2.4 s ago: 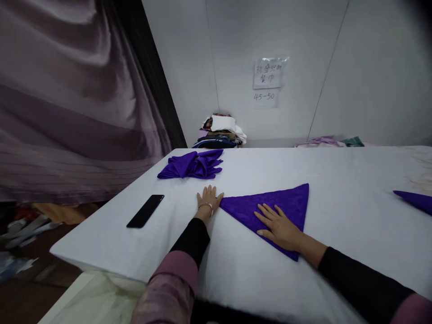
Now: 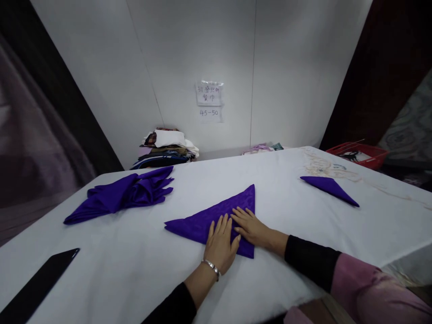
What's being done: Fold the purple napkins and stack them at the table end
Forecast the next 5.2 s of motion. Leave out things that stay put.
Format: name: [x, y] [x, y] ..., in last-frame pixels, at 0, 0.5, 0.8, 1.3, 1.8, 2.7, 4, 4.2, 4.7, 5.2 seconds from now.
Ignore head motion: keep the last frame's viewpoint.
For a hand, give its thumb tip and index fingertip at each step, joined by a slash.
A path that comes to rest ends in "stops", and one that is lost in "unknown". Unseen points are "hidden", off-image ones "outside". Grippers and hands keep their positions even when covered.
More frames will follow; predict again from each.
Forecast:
left hand: [236, 237]/[233, 219] [239, 241]/[233, 222] [238, 243]/[235, 222] [239, 242]/[234, 223] [224, 238]/[215, 223] [204, 245]/[212, 234] [186, 232]/[189, 227] [186, 232]/[183, 224] [225, 232]/[223, 217] [209, 225]/[203, 215]
right hand: [235, 230]/[230, 215] [238, 207]/[237, 196] [241, 192]/[241, 185] [244, 197]/[244, 188] [246, 283]/[233, 251] [247, 282]/[233, 257] unknown

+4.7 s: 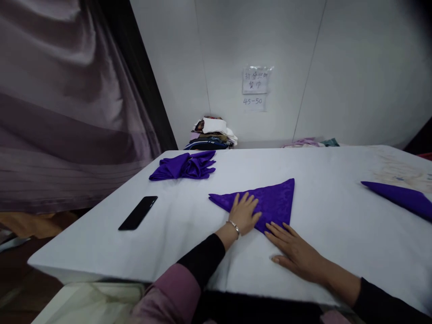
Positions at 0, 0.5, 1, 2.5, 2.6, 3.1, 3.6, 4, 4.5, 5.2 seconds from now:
left hand: [260, 212]/[259, 200] [244, 204]/[238, 194] [223, 188]/[215, 183] [262, 221]/[257, 205] [265, 224]/[258, 205] unknown
right hand: [274, 259]/[264, 233] [274, 259]/[264, 231] [275, 259]/[264, 231] [277, 250]/[265, 220] [274, 225]/[267, 205] [279, 186]/[281, 178] unknown

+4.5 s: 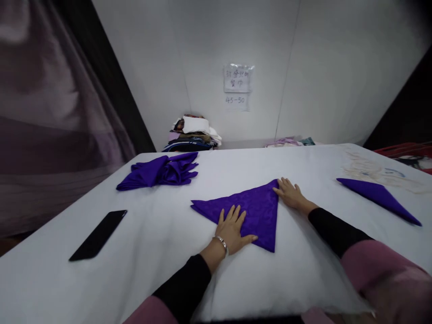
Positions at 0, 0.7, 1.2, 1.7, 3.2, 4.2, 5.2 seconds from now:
left hand: [256, 237]/[246, 211] [237, 231]/[233, 214] [209, 217]/[214, 212] [199, 212]/[203, 209] [198, 197]/[191, 192] [232, 216]/[223, 204] [239, 221]/[237, 208]
right hand: [271, 190]/[272, 183] [247, 251]/[239, 226] [247, 248]/[239, 229] unknown

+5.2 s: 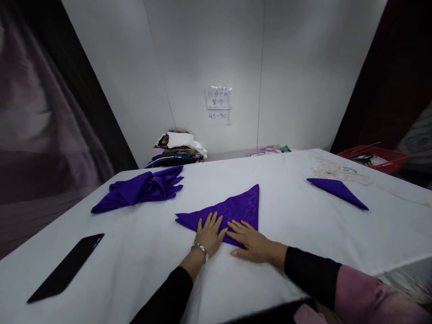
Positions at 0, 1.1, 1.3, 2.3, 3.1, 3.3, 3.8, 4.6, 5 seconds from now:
left hand: [225, 229]/[223, 216] [225, 230]/[222, 216] [225, 231]/[223, 217] [227, 231]/[224, 217] [204, 231]/[201, 220] [193, 233]/[196, 223] [192, 231]/[196, 225] [224, 229]/[220, 215] [183, 209]/[177, 205]
right hand: [233, 255]/[225, 230] [253, 179]/[257, 175] [232, 211]/[231, 196] [232, 205]/[231, 193] [230, 251]/[221, 235] [231, 250]/[221, 237] [233, 249]/[220, 241] [230, 261]/[218, 240] [229, 258]/[218, 236]

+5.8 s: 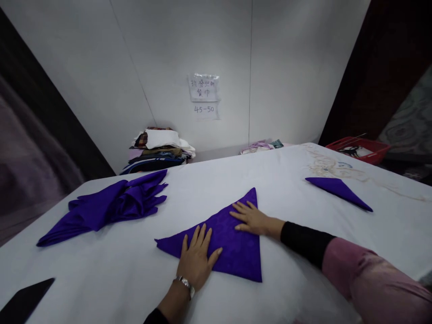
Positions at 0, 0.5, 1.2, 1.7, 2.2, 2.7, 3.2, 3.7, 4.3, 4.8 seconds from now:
purple triangular folded napkin: [225, 238] [225, 238] [225, 238] [225, 238] [227, 248] [227, 252] [231, 250] [231, 247] [233, 244] [236, 241]
right hand: [236, 226]/[230, 212] [239, 196]/[242, 186] [251, 190]/[254, 183] [265, 244]/[248, 242] [257, 237]/[244, 236] [260, 241]/[247, 238] [263, 239]/[248, 236] [264, 231]/[252, 226] [262, 212]/[252, 211] [268, 212]/[257, 209]

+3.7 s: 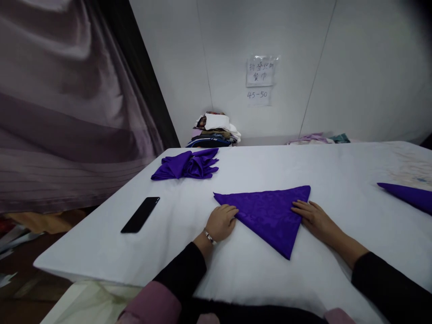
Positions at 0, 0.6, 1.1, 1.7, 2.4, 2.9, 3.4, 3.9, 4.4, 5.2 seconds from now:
purple triangular folded napkin: [271, 213] [271, 213] [273, 213] [273, 211] [262, 132] [265, 199] [268, 204] stops
left hand: [235, 217]/[241, 211] [261, 236]/[258, 215] [297, 269]/[289, 233] [283, 253]/[286, 250] [236, 119]/[236, 117] [237, 214]/[245, 216] [241, 195]/[240, 191] [247, 169]/[245, 169] [246, 164]/[244, 164] [248, 167]/[246, 166]
right hand: [303, 217]/[290, 209] [305, 199]/[294, 196] [311, 202]/[298, 197] [322, 197]/[310, 198] [330, 124]/[320, 122] [315, 219]/[303, 217] [291, 223]/[279, 209] [277, 224]/[271, 209] [277, 224]/[271, 209] unknown

